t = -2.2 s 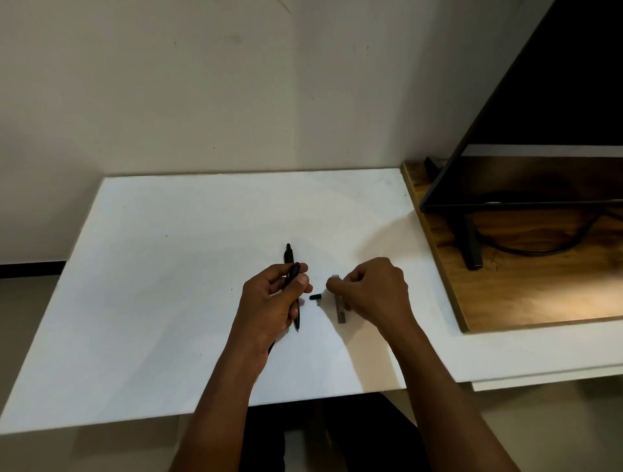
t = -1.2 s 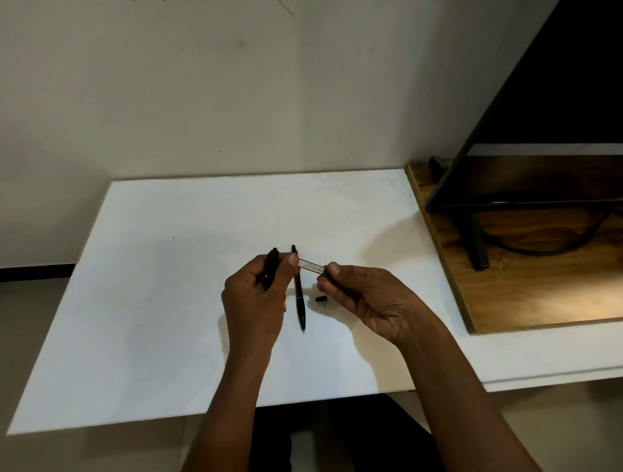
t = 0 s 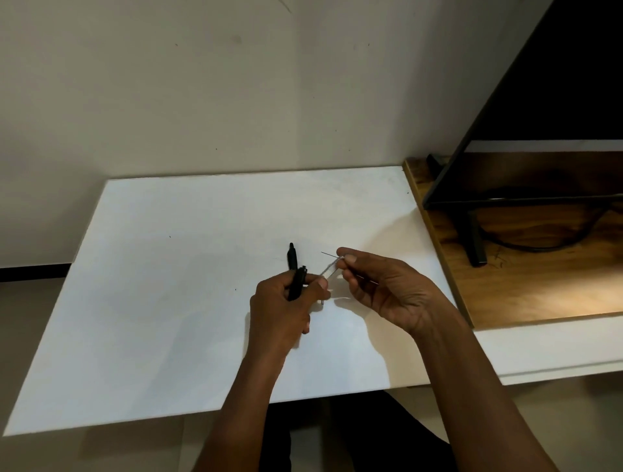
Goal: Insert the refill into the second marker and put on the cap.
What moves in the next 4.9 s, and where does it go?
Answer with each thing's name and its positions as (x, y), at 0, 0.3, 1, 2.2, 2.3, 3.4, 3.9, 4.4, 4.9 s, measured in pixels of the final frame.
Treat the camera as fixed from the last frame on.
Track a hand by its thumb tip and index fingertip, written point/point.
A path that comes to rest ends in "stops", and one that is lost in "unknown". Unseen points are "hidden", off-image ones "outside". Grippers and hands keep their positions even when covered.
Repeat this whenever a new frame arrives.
black mechanical pencil: (295, 288) (320, 304) (307, 295) (309, 290) (304, 287) (288, 270) (296, 281) stops
clear lead refill case: (328, 272) (343, 290) (342, 300) stops
left hand: (320, 278)/(320, 281) (348, 300)/(342, 311) (331, 282)/(327, 298) (326, 277)/(321, 286) (323, 272)/(321, 281) (291, 259)/(294, 248) (308, 269)/(311, 266) (312, 270)/(312, 268) (312, 272)/(314, 272)
right hand: (345, 262)/(338, 257) (349, 271)/(345, 268) (354, 254)/(354, 242) (325, 267)/(328, 260) (321, 267)/(318, 261) (326, 289)/(332, 294) (325, 257)/(324, 249) (325, 259)/(321, 254) (323, 265)/(319, 262)

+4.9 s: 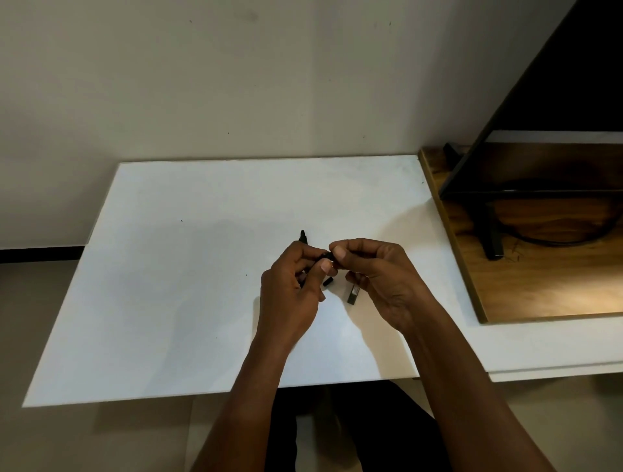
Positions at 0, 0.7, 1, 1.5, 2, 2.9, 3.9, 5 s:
black mechanical pencil: (312, 269) (300, 261) (301, 260) (309, 267) (312, 269) (395, 264) (404, 259) (403, 262)
black pencil end cap: (328, 281) (327, 280) (328, 270) (329, 253) (327, 257) (445, 237) (454, 235) (447, 238)
left hand: (323, 260)/(325, 259) (304, 251)/(314, 236) (307, 251)/(310, 233) (320, 259)/(318, 261) (321, 262)/(318, 262) (343, 283)/(355, 280) (353, 283)/(362, 273) (353, 285)/(361, 274)
right hand: (336, 253)/(331, 250) (325, 285)/(319, 277) (333, 266)/(329, 266) (339, 244)/(333, 242) (333, 253)/(329, 247) (432, 225)/(430, 248) (435, 222)/(433, 233) (428, 227)/(431, 239)

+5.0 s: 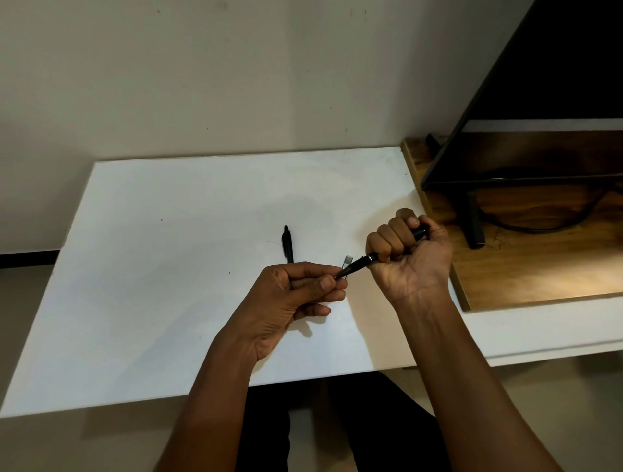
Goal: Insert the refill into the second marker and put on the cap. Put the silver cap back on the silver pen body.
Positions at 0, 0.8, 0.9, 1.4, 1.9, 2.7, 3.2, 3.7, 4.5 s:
black mechanical pencil: (384, 253) (358, 238) (346, 238) (287, 246) (259, 265) (251, 266) (248, 268) (262, 271) (269, 253)
black pencil end cap: (426, 228) (392, 207) (376, 197) (287, 213) (254, 224) (263, 228) (261, 231) (270, 230) (272, 230)
left hand: (334, 278)/(342, 267) (262, 248)/(272, 249) (258, 249)/(270, 252) (299, 264)/(293, 239) (280, 269)/(276, 258) (265, 274)/(266, 272) (255, 269)/(256, 261) (279, 263)/(273, 267) (338, 265)/(328, 264)
right hand: (409, 218)/(411, 230) (362, 213)/(361, 201) (350, 213)/(347, 215) (296, 229)/(299, 269) (286, 258)/(276, 255) (322, 242)/(311, 240) (322, 242)/(311, 241) (332, 237)/(321, 235) (366, 253)/(371, 252)

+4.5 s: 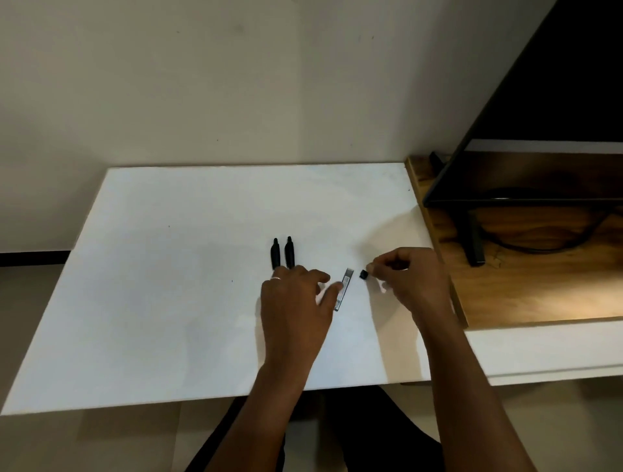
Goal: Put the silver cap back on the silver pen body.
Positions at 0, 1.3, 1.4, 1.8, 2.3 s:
clear lead refill case: (343, 289) (341, 268) (338, 266) (324, 263) (315, 280)
small dark refill case cap: (364, 274) (350, 251) (347, 250) (332, 245) (314, 256)
left hand: (340, 276)/(330, 275) (337, 279)/(330, 276) (333, 279)/(327, 275) (321, 278)/(315, 276) (263, 256)/(263, 275)
right hand: (368, 266)/(373, 265) (359, 256)/(353, 249) (356, 256)/(349, 246) (329, 257)/(330, 243) (318, 260)/(320, 257)

